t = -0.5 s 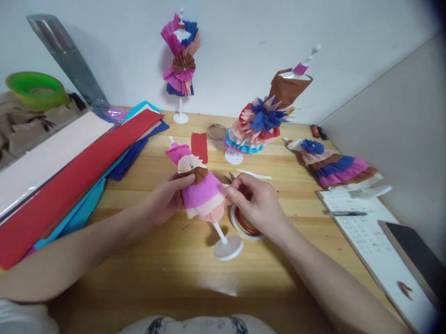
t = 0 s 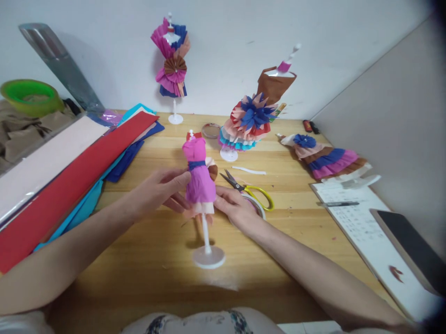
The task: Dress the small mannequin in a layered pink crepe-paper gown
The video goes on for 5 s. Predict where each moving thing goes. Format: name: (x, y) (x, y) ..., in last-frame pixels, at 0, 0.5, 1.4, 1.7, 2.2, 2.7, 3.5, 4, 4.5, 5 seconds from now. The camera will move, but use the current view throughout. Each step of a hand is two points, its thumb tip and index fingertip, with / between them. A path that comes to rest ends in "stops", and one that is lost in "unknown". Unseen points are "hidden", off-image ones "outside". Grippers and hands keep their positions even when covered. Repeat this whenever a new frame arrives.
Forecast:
left hand: (197, 177)/(203, 184) (180, 208)/(179, 207) (185, 205)/(185, 208) (186, 200)/(187, 202) (195, 213)/(192, 211) (206, 232)/(198, 228) (195, 208)/(186, 222) (192, 205)/(184, 216) (188, 202)/(183, 213) (179, 204)/(180, 212)
right hand: (206, 196)/(206, 205) (224, 196)/(219, 201) (210, 207)/(205, 211) (212, 205)/(210, 208) (208, 216)/(213, 203) unknown

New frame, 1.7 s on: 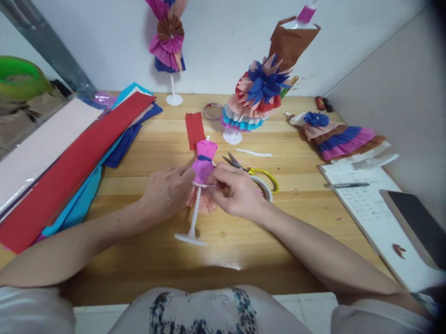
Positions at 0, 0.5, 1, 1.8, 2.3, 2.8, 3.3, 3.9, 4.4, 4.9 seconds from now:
left hand: (187, 183)/(187, 186) (196, 196)/(192, 195) (208, 214)/(199, 211) (196, 192)/(187, 205) (193, 188)/(185, 199) (189, 186)/(184, 197) (179, 187)/(180, 196) (183, 186)/(182, 194) (180, 185)/(181, 194) (188, 186)/(185, 197)
right hand: (213, 187)/(211, 191) (209, 198)/(214, 186) unknown

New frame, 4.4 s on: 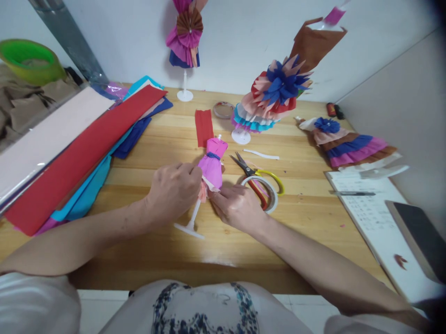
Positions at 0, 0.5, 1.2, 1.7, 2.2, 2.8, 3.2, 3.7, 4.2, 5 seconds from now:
left hand: (189, 179)/(189, 188) (197, 181)/(193, 191) (196, 214)/(213, 197) (199, 216)/(214, 205) unknown
right hand: (214, 194)/(215, 199) (215, 195)/(215, 190) (221, 195)/(218, 189) (218, 190)/(221, 190) (222, 185)/(226, 194) (222, 184)/(227, 191) (221, 183)/(224, 189) (225, 183)/(228, 191) (227, 185)/(230, 192) (230, 181)/(232, 188)

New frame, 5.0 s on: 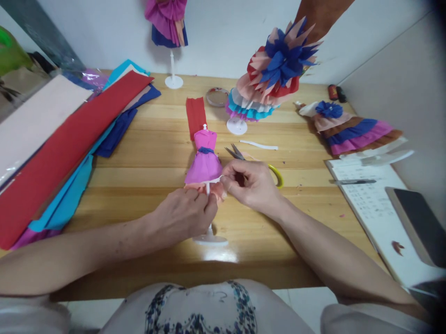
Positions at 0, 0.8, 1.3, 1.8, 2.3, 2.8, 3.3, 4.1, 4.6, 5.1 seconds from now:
left hand: (202, 204)/(211, 196) (210, 213)/(215, 204) (209, 213)/(210, 205) (215, 222)/(205, 207) (205, 210)/(204, 206) (200, 201)/(208, 201) (211, 221)/(205, 216) (210, 227)/(207, 214) (202, 221)/(194, 227) (183, 215)/(197, 207)
right hand: (225, 178)/(228, 185) (228, 179)/(229, 186) (227, 180)/(229, 186) (226, 183)/(228, 189) (224, 182)/(227, 188) (222, 182)/(225, 189) (224, 184)/(225, 189) (234, 202)/(215, 195) stops

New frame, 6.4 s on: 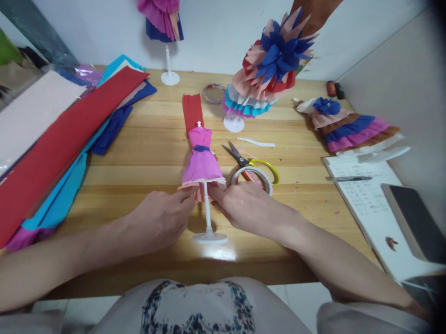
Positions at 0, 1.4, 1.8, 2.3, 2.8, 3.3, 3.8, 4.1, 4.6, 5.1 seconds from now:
left hand: (181, 210)/(194, 204) (195, 186)/(185, 197) (194, 181)/(190, 190) (190, 181)/(187, 193) (189, 182)/(185, 192) (195, 182)/(188, 189) (193, 183)/(189, 190) (190, 182)/(187, 190) (191, 184)/(187, 191) (190, 186)/(185, 193)
right hand: (220, 199)/(213, 193) (219, 181)/(219, 179) (211, 187)/(217, 186) (220, 183)/(220, 179) (227, 186)/(220, 178) (223, 183)/(216, 175) (221, 184)/(216, 174) (223, 183)/(217, 173) (222, 184)/(217, 175) (225, 191)/(218, 180)

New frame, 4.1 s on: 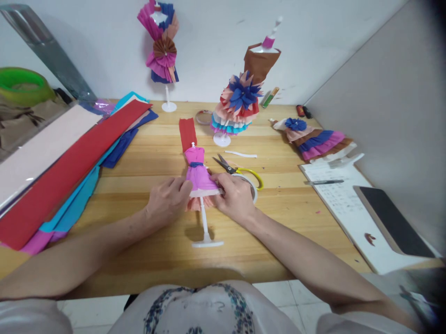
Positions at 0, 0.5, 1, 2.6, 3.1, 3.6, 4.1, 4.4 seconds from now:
small mannequin in pink crepe-paper gown: (199, 178) (200, 179) (200, 179) (196, 174) (208, 160) stops
left hand: (187, 188)/(184, 195) (188, 190)/(184, 196) (186, 191)/(182, 198) (175, 153)/(194, 166) (200, 189)/(198, 195) (197, 185)/(193, 200) (194, 185)/(190, 199) (193, 183)/(188, 198)
right hand: (214, 189)/(210, 180) (214, 189)/(210, 182) (216, 194)/(209, 185) (193, 216)/(195, 221) (198, 198)/(195, 206) (196, 196)/(194, 205) (197, 197)/(198, 205) (197, 198)/(198, 203)

